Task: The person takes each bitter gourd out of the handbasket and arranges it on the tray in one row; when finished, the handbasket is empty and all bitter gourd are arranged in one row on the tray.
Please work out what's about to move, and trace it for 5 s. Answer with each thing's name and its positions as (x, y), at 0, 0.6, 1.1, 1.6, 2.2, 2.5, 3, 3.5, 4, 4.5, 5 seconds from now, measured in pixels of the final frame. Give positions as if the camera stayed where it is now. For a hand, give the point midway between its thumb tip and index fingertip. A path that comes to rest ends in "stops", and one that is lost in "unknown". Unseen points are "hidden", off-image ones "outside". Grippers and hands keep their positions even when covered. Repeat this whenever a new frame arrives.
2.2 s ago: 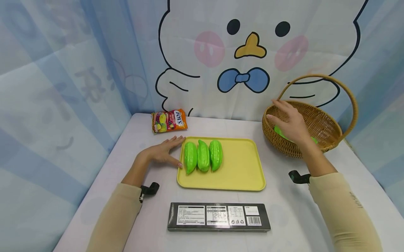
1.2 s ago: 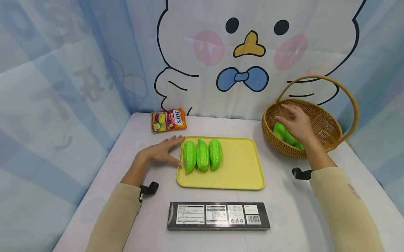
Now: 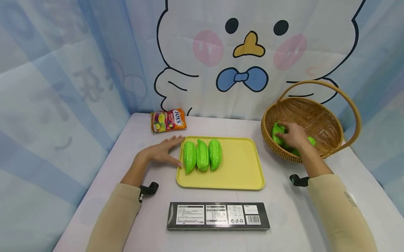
green bitter gourd: (278, 134) (275, 133) (273, 132) (273, 131) (277, 126) (276, 123) (283, 115) (279, 102) (252, 116) (238, 131) (231, 142)
right hand: (276, 128) (273, 129) (272, 129) (271, 129) (276, 124) (276, 121) (283, 112) (280, 100) (253, 114) (237, 129) (231, 141)

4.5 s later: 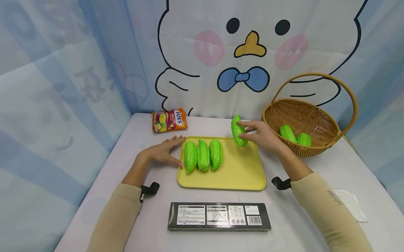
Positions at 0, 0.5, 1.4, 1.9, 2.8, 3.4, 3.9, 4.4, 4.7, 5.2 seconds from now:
green bitter gourd: (239, 132) (232, 142) (230, 152) stops
right hand: (238, 129) (233, 141) (230, 149) (229, 149) (228, 150) (232, 134) (250, 117) (268, 110) (278, 108) (287, 105)

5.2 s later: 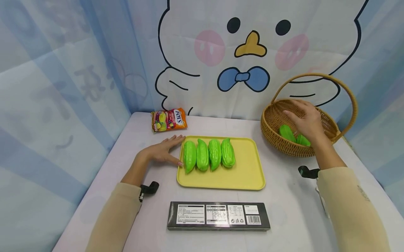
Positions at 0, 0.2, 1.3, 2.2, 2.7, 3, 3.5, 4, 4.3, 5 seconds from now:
green bitter gourd: (287, 134) (287, 134) (289, 137) (285, 138) (283, 135) (284, 134) (286, 128) (287, 124) (287, 122) (285, 108)
right hand: (287, 106) (289, 105) (289, 127) (281, 133) (280, 132) (280, 131) (282, 127) (284, 122) (285, 120) (284, 106)

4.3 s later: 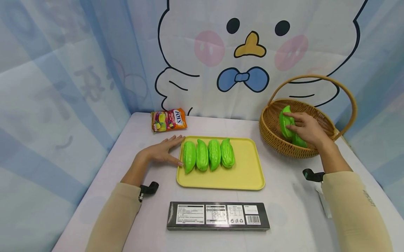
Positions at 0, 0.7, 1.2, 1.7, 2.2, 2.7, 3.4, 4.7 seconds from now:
green bitter gourd: (287, 122) (284, 108) (266, 113) (254, 129) (248, 137) (244, 149) (241, 154) (240, 154)
right hand: (284, 120) (284, 107) (267, 113) (256, 128) (249, 136) (243, 146) (242, 149) (242, 151)

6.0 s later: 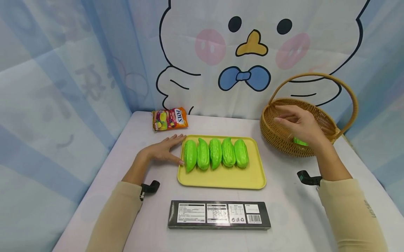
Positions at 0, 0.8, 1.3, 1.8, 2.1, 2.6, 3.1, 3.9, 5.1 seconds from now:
green bitter gourd: (300, 141) (300, 141) (300, 141) (300, 144) (299, 144) (297, 143) (298, 134) (299, 126) (285, 111)
right hand: (275, 114) (294, 120) (298, 125) (298, 134) (297, 135) (293, 134) (294, 126) (296, 118) (286, 109)

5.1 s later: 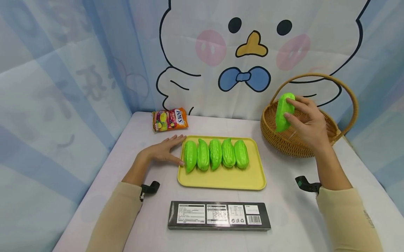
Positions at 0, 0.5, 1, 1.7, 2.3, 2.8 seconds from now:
green bitter gourd: (285, 112) (263, 132) (255, 145) (255, 154) (255, 156) (254, 157)
right hand: (286, 110) (264, 127) (253, 139) (252, 145) (251, 147) (251, 149)

